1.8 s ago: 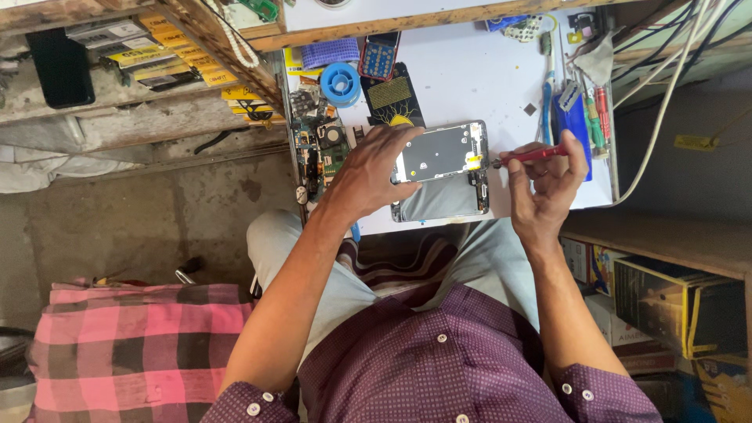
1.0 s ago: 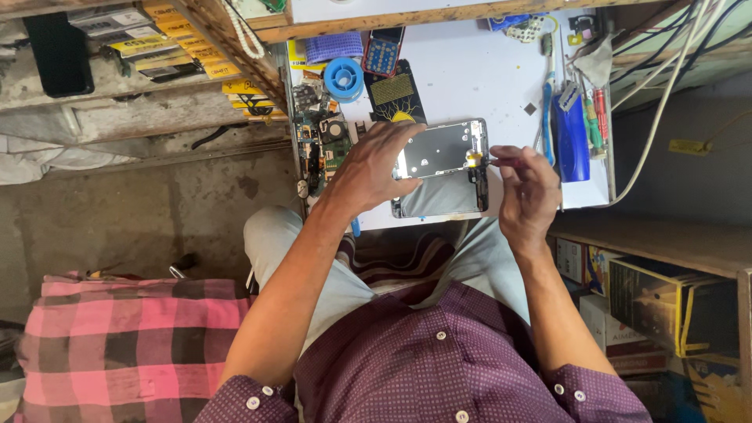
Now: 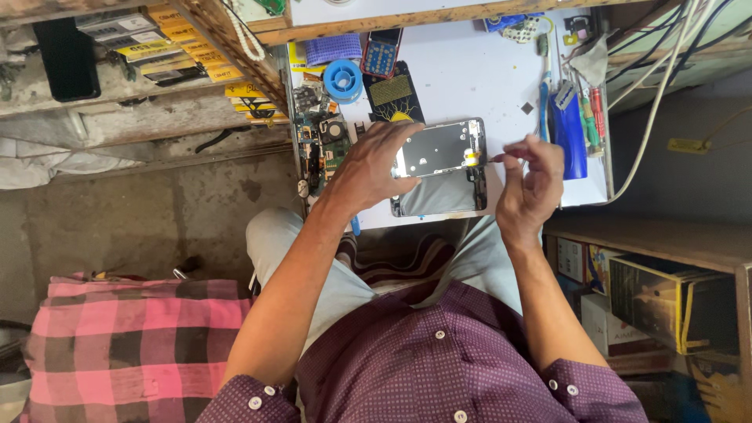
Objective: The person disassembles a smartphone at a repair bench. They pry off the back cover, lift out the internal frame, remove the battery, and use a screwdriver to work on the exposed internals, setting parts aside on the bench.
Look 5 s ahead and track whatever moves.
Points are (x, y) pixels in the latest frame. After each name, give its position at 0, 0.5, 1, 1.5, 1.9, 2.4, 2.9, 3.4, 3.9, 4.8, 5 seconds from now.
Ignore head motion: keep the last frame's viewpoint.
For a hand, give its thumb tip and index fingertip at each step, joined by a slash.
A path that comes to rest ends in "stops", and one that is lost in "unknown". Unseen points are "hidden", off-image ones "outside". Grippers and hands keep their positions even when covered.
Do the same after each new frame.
red precision screwdriver: (508, 156) (509, 156) (512, 150) (514, 149) (518, 145) (532, 126) (540, 131) (548, 131) (482, 147) (405, 132) (460, 134)
phone screen panel with silver backing: (438, 148) (439, 148) (439, 147) (438, 146) (438, 144) (439, 141) (439, 141) (440, 141) (454, 130) (449, 136) (449, 136)
smartphone body with yellow-edged battery: (438, 152) (439, 151) (439, 151) (438, 150) (438, 149) (439, 147) (440, 147) (440, 147) (451, 137) stops
left hand: (414, 182)/(418, 124) (413, 182)/(418, 125) (413, 180)/(417, 124) (413, 180)/(417, 122) (413, 178)/(417, 120) (412, 175)/(417, 118) (413, 175)/(417, 118) (413, 174)/(419, 118) (418, 162)/(435, 107) (364, 107)/(358, 67) (375, 127)/(374, 92)
right hand: (506, 157)/(533, 135) (509, 157)/(538, 135) (509, 159)/(538, 134) (504, 159)/(540, 131) (504, 156)/(545, 125) (506, 141)/(564, 104) (516, 141)/(578, 108) (528, 140)/(590, 107) (474, 151)/(475, 140) (400, 140)/(397, 135) (458, 139)/(458, 127)

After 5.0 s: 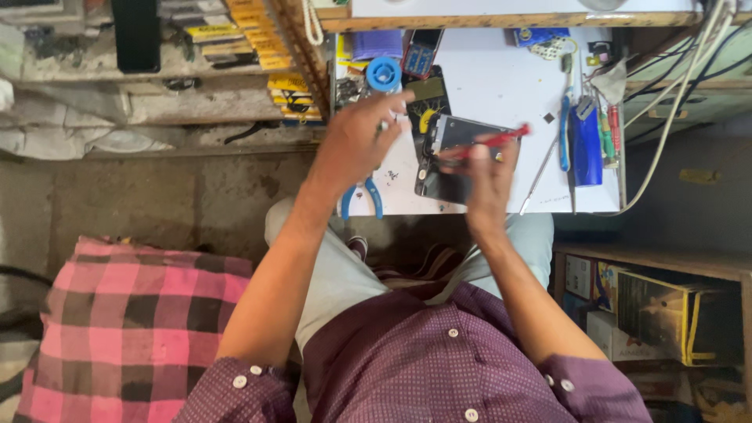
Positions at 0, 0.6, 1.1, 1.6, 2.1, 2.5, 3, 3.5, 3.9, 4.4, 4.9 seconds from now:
red precision screwdriver: (484, 143) (553, 169) (551, 144) (547, 137) (536, 174) stops
phone screen panel with silver backing: (472, 135) (478, 147) (483, 151) (492, 145) (502, 139) (516, 138) (563, 132) (578, 133) (587, 128) (556, 129) (543, 129)
smartphone body with yellow-edged battery: (472, 139) (475, 151) (476, 156) (478, 151) (475, 156) (479, 144) (481, 149) (476, 149) stops
left hand: (407, 127)/(410, 96) (428, 164)/(453, 120) (433, 173)/(448, 133) (446, 168)/(464, 118) (460, 165)/(483, 107) (504, 168)/(542, 78) (470, 178)/(480, 123) (463, 180)/(468, 139) (466, 179)/(469, 141) (483, 169)/(488, 164) (482, 172)/(485, 158)
right hand: (482, 148)/(482, 138) (541, 183)/(552, 158) (532, 182)/(534, 157) (535, 174)/(544, 133) (535, 172)/(542, 135) (489, 172)/(517, 121) (547, 145)/(551, 150) (571, 141)/(571, 146) (584, 138)/(613, 128) (562, 125)/(583, 92) (564, 133)/(575, 108)

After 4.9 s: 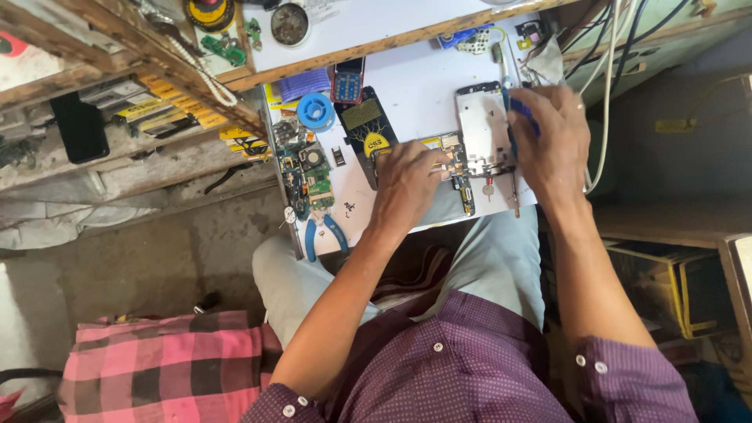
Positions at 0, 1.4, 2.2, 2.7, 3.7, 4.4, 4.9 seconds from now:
phone screen panel with silver backing: (484, 127) (486, 102) stops
left hand: (446, 174)/(445, 160) (414, 188)/(403, 133) (394, 161)/(360, 125) (400, 159)/(381, 137) stops
right hand: (513, 121)/(516, 95) (479, 163)/(481, 139) (467, 143)/(467, 119) (472, 143)/(475, 115) (477, 166)/(493, 134) (470, 159)/(481, 123) (467, 161)/(470, 125)

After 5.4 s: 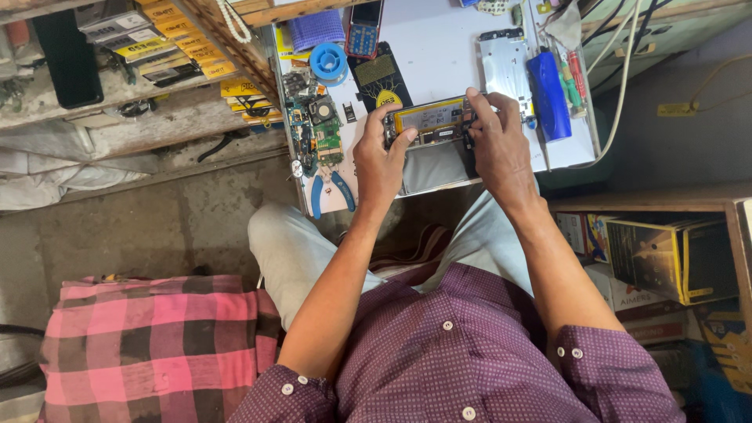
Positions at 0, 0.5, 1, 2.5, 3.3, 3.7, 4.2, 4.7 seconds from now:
right hand: (478, 132)/(472, 92) (480, 129)/(471, 90) (487, 140)/(488, 118) (483, 129)/(485, 122) (479, 136)/(489, 110) (476, 135)/(478, 108) (475, 136)/(469, 107) (475, 131)/(463, 102)

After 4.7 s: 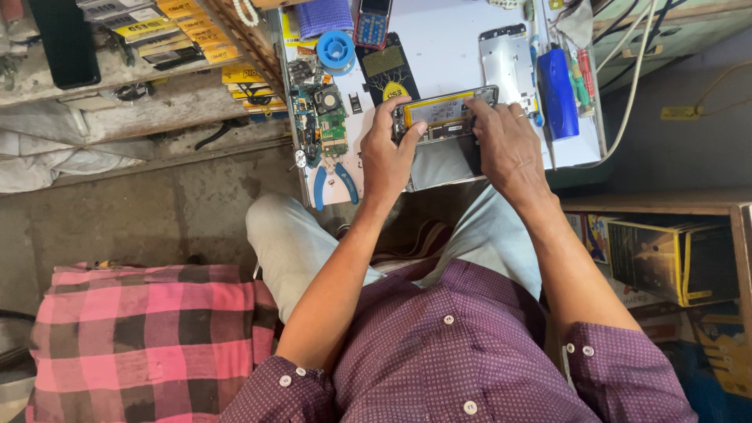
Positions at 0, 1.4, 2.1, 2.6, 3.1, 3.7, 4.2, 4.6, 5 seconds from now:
right hand: (480, 128)/(470, 98) (484, 130)/(485, 125) (490, 134)/(493, 128) (494, 135)/(499, 128) (510, 152)/(496, 138) (505, 160)/(479, 137) (504, 145)/(497, 125) (559, 135)/(566, 132) (528, 160)/(544, 158)

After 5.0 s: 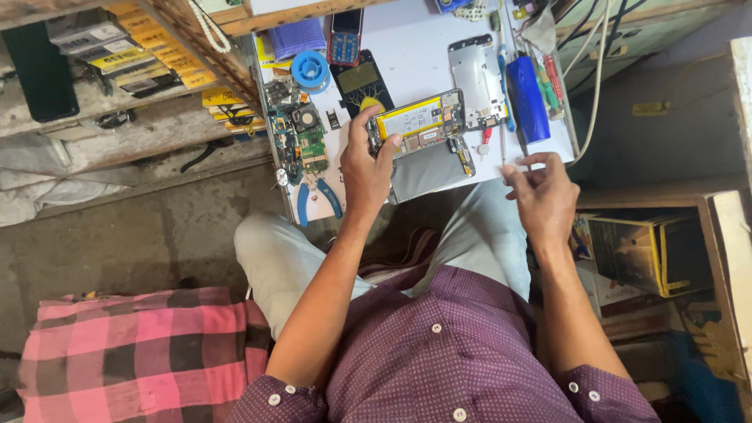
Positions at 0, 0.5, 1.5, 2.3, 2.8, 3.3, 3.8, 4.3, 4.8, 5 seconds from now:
thin metal pry tool: (503, 147) (507, 163) (559, 162) (518, 101) (512, 95) (511, 93) (504, 83) (500, 74) stops
right hand: (509, 166)/(525, 163) (512, 197)/(526, 185) (509, 206)/(523, 191) (488, 110)/(496, 103) (482, 104)/(488, 98) (483, 104)/(490, 95) (479, 104)/(483, 94) (474, 98)/(476, 98) stops

